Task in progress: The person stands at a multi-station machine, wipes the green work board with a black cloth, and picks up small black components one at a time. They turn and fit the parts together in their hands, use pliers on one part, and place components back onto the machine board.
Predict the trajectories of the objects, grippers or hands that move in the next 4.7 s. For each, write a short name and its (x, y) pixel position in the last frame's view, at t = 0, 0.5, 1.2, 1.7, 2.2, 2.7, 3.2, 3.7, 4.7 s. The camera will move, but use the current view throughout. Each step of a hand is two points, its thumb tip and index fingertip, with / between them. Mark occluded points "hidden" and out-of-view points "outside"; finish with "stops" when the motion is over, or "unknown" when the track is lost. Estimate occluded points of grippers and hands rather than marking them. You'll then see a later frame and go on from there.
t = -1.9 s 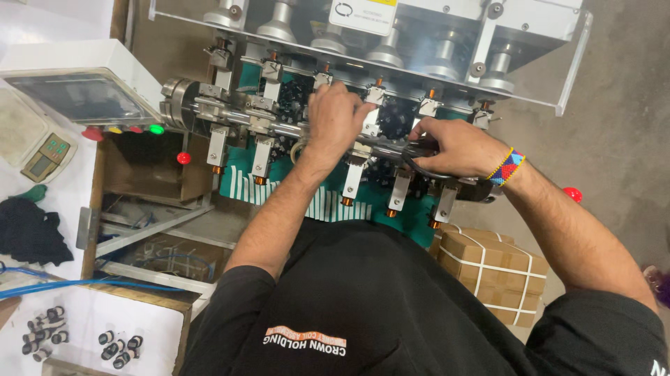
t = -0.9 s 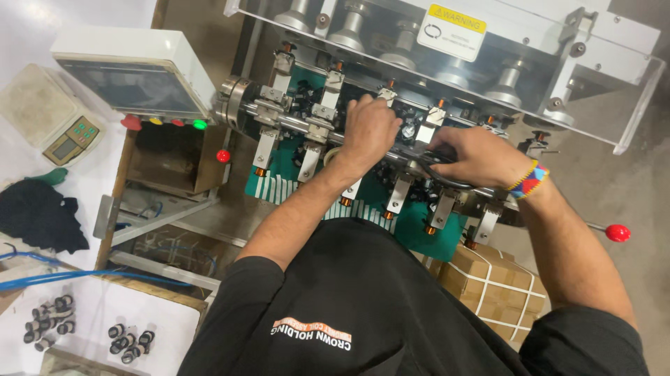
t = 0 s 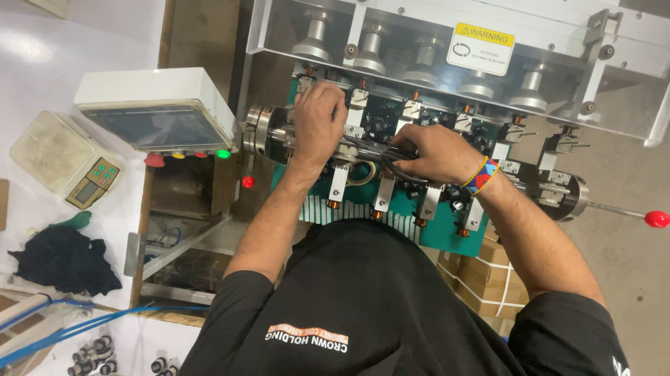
black-handled scissors: (385, 154) (356, 148) (387, 240) hidden hidden hidden hidden hidden hidden
black bobbin with copper winding: (463, 232) (463, 232) (463, 232) (463, 232) (463, 232) (463, 232) (463, 232) (482, 224) (394, 243)
left hand: (346, 103)/(344, 100) (324, 100)/(317, 100) (320, 110)/(318, 110) (360, 138)/(350, 132) (451, 113)/(450, 109) (481, 160)/(483, 150) (461, 232)/(454, 229) (465, 240)/(460, 242) (384, 247)/(390, 227)
right hand: (399, 166)/(397, 145) (370, 168)/(369, 138) (401, 254)/(395, 234) (456, 191)/(468, 177) (435, 237)/(439, 226) (465, 265)/(464, 256) (457, 257)/(457, 248) (475, 214)/(462, 217) (407, 270)/(396, 273)

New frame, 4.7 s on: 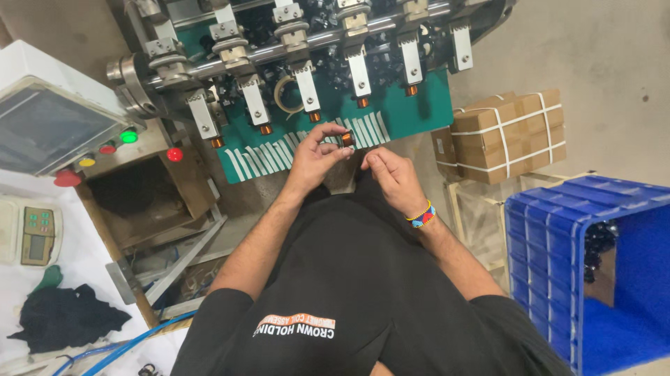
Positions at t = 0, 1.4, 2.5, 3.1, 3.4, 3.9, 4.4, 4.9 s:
black bobbin with copper winding: (347, 138) (390, 112) (349, 122) (355, 124) (359, 135) (359, 133) (368, 133) (325, 145)
strip of white tape: (383, 126) (383, 126) (383, 126) (383, 126) (383, 126) (375, 159) (376, 149) (338, 145)
left hand: (345, 152)/(341, 129) (381, 123)/(368, 107) (349, 134)/(337, 113) (355, 133)/(344, 116) (358, 147)/(348, 131) (360, 145)/(343, 121) (364, 145)/(359, 112) (329, 152)/(325, 129)
right hand: (371, 157)/(365, 167) (412, 152)/(407, 156) (389, 160)/(384, 163) (367, 151)/(362, 148) (375, 114)/(374, 103) (381, 145)/(375, 139) (374, 134)/(366, 119) (351, 160)/(351, 163)

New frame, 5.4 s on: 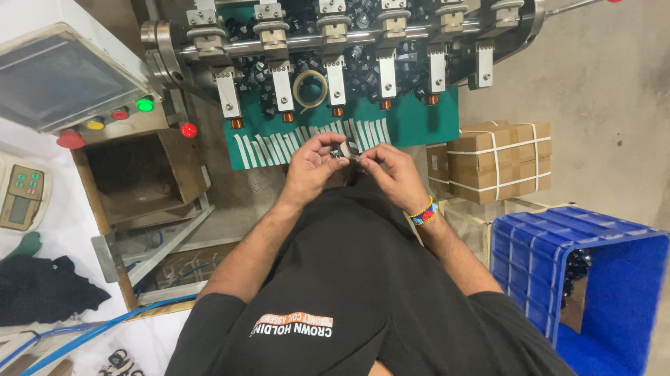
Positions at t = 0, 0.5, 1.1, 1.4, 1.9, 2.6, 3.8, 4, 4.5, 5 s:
black bobbin with copper winding: (349, 149) (367, 152) (416, 162) (426, 132) (430, 120) stops
black bobbin with copper winding: (432, 99) (432, 99) (432, 99) (432, 99) (432, 99) (386, 142) (389, 142) (390, 140) (409, 136) (367, 139)
strip of white tape: (347, 150) (366, 150) (408, 163) hidden hidden hidden hidden hidden hidden hidden
strip of white tape: (385, 131) (385, 131) (385, 131) (385, 131) (385, 131) (385, 131) (385, 131) (382, 133) (405, 155) (366, 147)
left hand: (342, 158)/(343, 135) (356, 157)/(367, 140) (400, 169)/(404, 131) (410, 132)/(420, 109) (384, 116)/(380, 122) (377, 155)/(388, 135) (380, 155)/(372, 137) (380, 155)/(367, 127) (391, 147)/(399, 121) (355, 146)/(354, 132)
right hand: (364, 161)/(364, 159) (377, 146)/(376, 141) (419, 173)/(414, 154) (416, 139)/(416, 126) (420, 128)/(419, 112) (387, 131)/(389, 156) (374, 120)/(373, 114) (383, 137)/(382, 134) (403, 138)/(403, 120) (382, 154)/(382, 152)

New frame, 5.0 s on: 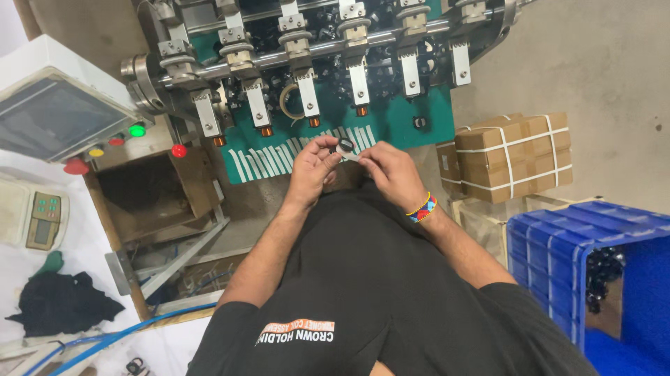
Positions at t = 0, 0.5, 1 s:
black bobbin with copper winding: (345, 147) (358, 156) (392, 146)
strip of white tape: (349, 155) (359, 155) (387, 146)
left hand: (338, 154)/(338, 140) (348, 160)/(358, 147) (378, 154)/(377, 111)
right hand: (364, 161)/(364, 159) (373, 151)/(366, 145) (397, 159)/(393, 138)

